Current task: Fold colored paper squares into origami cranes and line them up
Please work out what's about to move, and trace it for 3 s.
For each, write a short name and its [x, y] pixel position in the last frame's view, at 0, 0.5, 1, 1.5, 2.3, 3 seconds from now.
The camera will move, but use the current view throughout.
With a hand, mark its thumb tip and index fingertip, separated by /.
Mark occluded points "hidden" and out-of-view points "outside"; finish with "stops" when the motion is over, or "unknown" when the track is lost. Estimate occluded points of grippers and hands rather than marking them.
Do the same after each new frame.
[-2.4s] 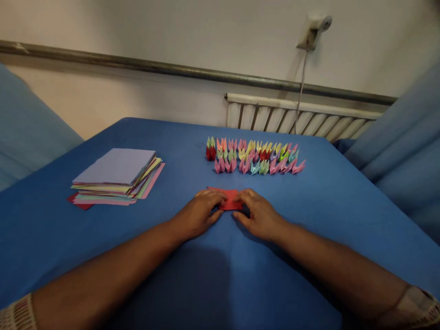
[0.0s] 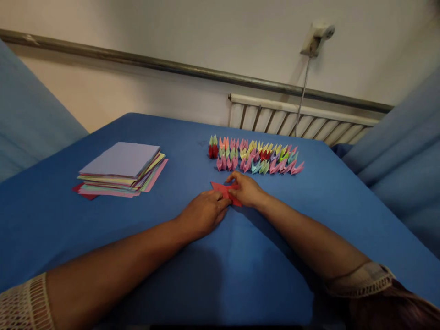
red folded origami paper: [226, 193] [238, 206] stops
left hand: [227, 210]/[232, 206] [238, 225]/[238, 213] [237, 228]/[239, 219] [235, 224]/[238, 225] [233, 223]/[242, 216] [232, 223]/[241, 220]
right hand: [230, 191]/[227, 184] [240, 208]/[241, 204] [255, 213]/[242, 211] [244, 209]/[244, 209] stops

